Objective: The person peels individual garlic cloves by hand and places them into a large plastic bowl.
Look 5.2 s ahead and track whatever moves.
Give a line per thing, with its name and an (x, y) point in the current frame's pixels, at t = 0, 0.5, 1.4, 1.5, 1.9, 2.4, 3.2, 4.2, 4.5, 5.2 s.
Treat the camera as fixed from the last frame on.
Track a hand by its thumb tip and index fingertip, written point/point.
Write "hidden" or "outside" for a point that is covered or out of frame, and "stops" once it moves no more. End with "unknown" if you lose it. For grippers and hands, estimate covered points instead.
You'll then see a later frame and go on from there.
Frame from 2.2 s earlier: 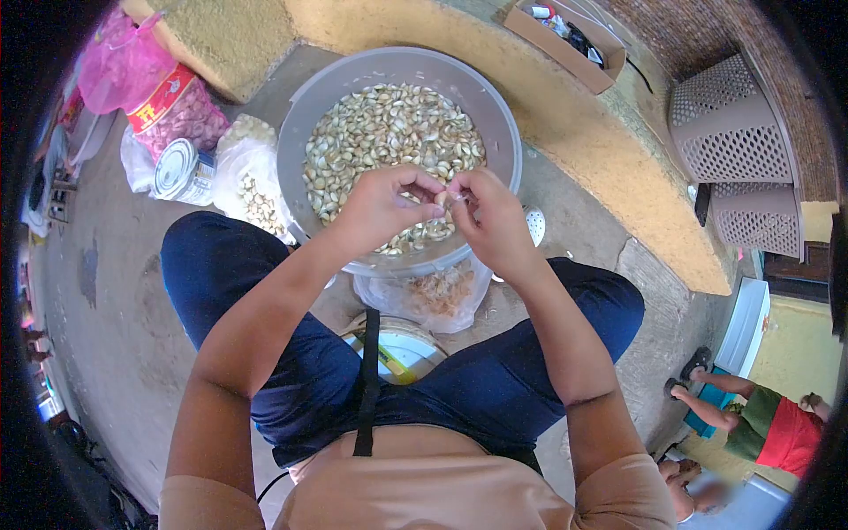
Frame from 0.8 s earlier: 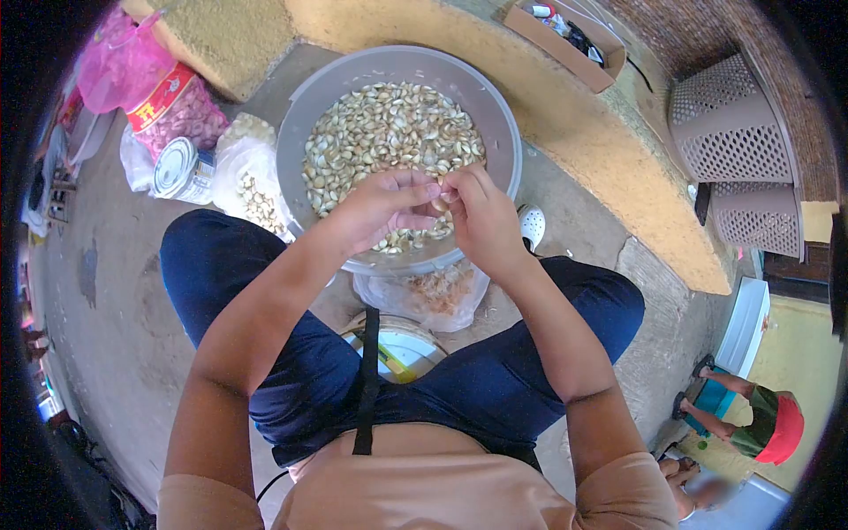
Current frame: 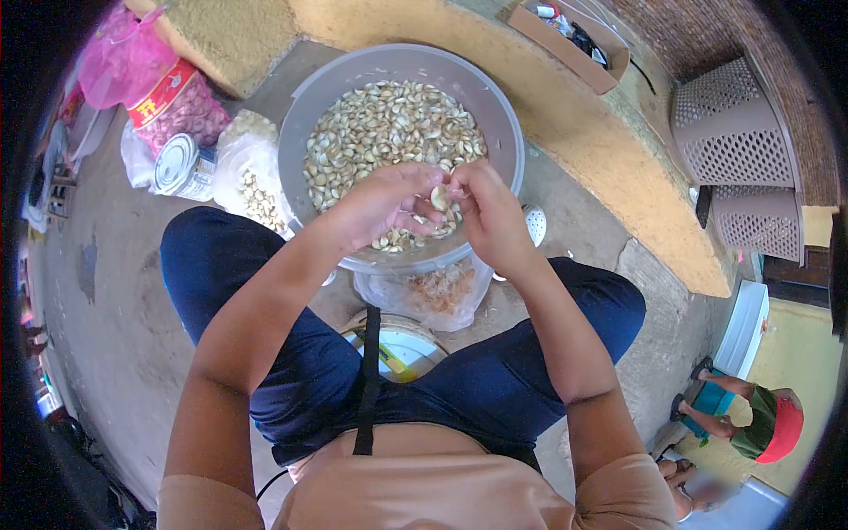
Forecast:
pale garlic clove: (439, 199) (407, 162) hidden hidden hidden hidden hidden hidden hidden hidden
handful of garlic cloves: hidden hidden hidden hidden hidden hidden hidden (400, 147) (444, 123) (468, 148)
left hand: (435, 179)/(447, 183) (410, 162)/(415, 159) (255, 137)/(253, 129) (244, 157)/(238, 155) (227, 183)/(225, 183) (315, 161)/(320, 151) (292, 80)/(294, 64) (362, 81)/(364, 81) (420, 112)/(421, 88) (429, 124)/(425, 118)
right hand: (460, 195)/(459, 186) (460, 213)/(451, 201) (460, 282)/(461, 274) (460, 289)/(461, 281) (438, 277)/(442, 266) (433, 240)/(438, 235) (360, 214)/(361, 195) (392, 138)/(383, 134) (443, 111)/(429, 103) (476, 127)/(457, 126)

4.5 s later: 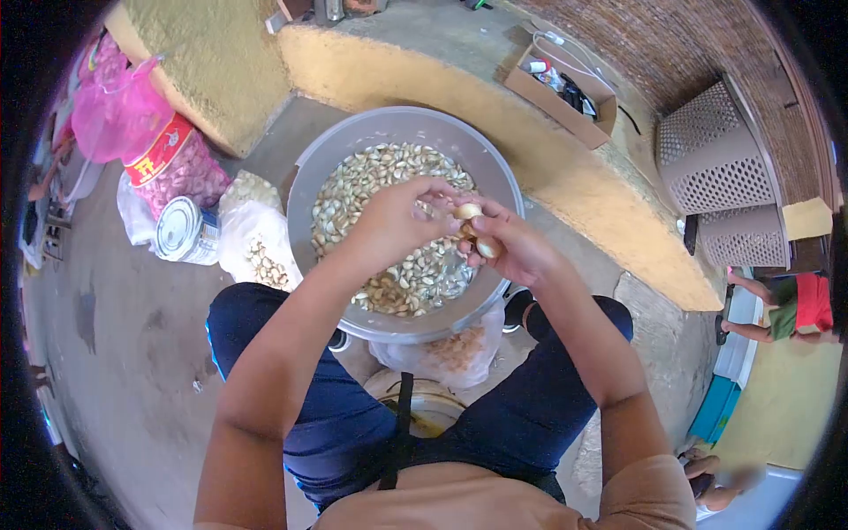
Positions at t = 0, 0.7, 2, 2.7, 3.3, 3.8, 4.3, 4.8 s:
handful of garlic cloves: (474, 229) (492, 245) (505, 239) (503, 241) (499, 244) (506, 234) (501, 243) (461, 243)
left hand: (455, 224)/(451, 195) (457, 226)/(452, 218) (461, 307)/(455, 301) (480, 242)/(474, 245) (482, 236)/(478, 229) (478, 357)/(483, 355) (468, 220)/(480, 235) (446, 218)/(475, 230)
right hand: (474, 219)/(458, 206) (499, 226)/(480, 223) (521, 224)/(496, 219) (513, 225)/(497, 221) (513, 223)/(493, 222) (521, 216)/(500, 214) (511, 225)/(493, 220) (474, 260)/(477, 231)

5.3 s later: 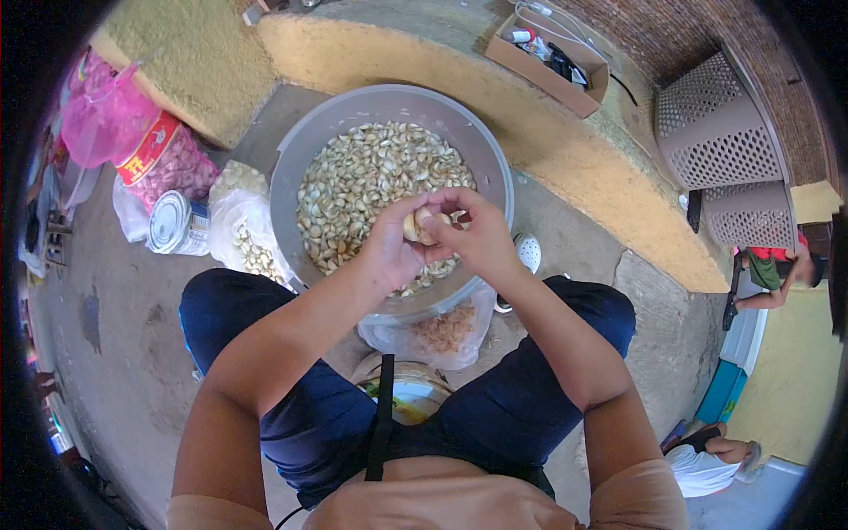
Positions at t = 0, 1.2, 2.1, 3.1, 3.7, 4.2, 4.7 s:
handful of garlic cloves: (417, 227) (407, 197) (414, 222) (410, 221) (410, 233) (409, 199) (418, 213)
left hand: (422, 191)/(439, 199) (430, 201)/(429, 198) (435, 198)/(436, 202) (430, 210)/(430, 209) (427, 216)/(426, 217) (436, 204)/(434, 204) (436, 221)/(432, 212)
right hand: (433, 218)/(432, 204) (450, 215)/(445, 187) (455, 216)/(453, 194) (454, 220)/(449, 201) (449, 228)/(439, 206) (458, 221)/(449, 197) (456, 223)/(447, 196)

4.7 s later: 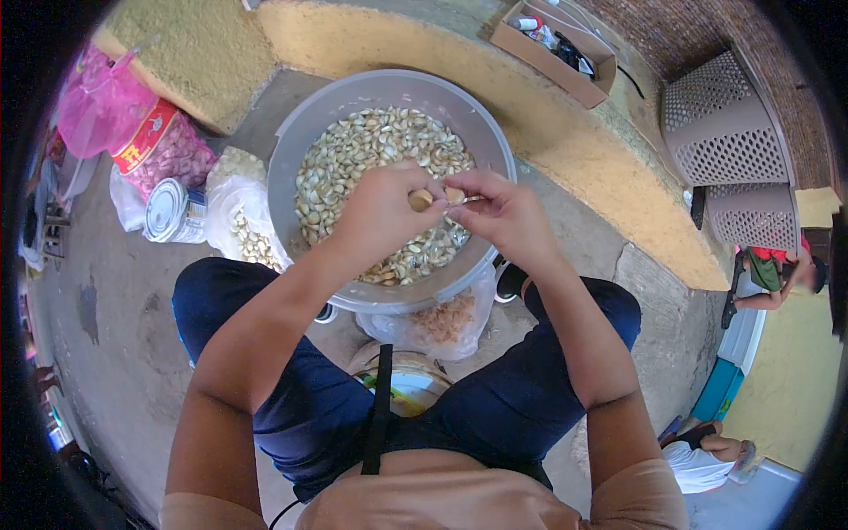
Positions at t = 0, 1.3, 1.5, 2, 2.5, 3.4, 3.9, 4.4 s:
left hand: (438, 208)/(434, 199) (435, 198)/(434, 187) (436, 210)/(437, 198) (436, 209)/(431, 199) (436, 192)/(435, 181) (432, 209)/(433, 198) (436, 220)/(429, 205) (434, 217)/(428, 205)

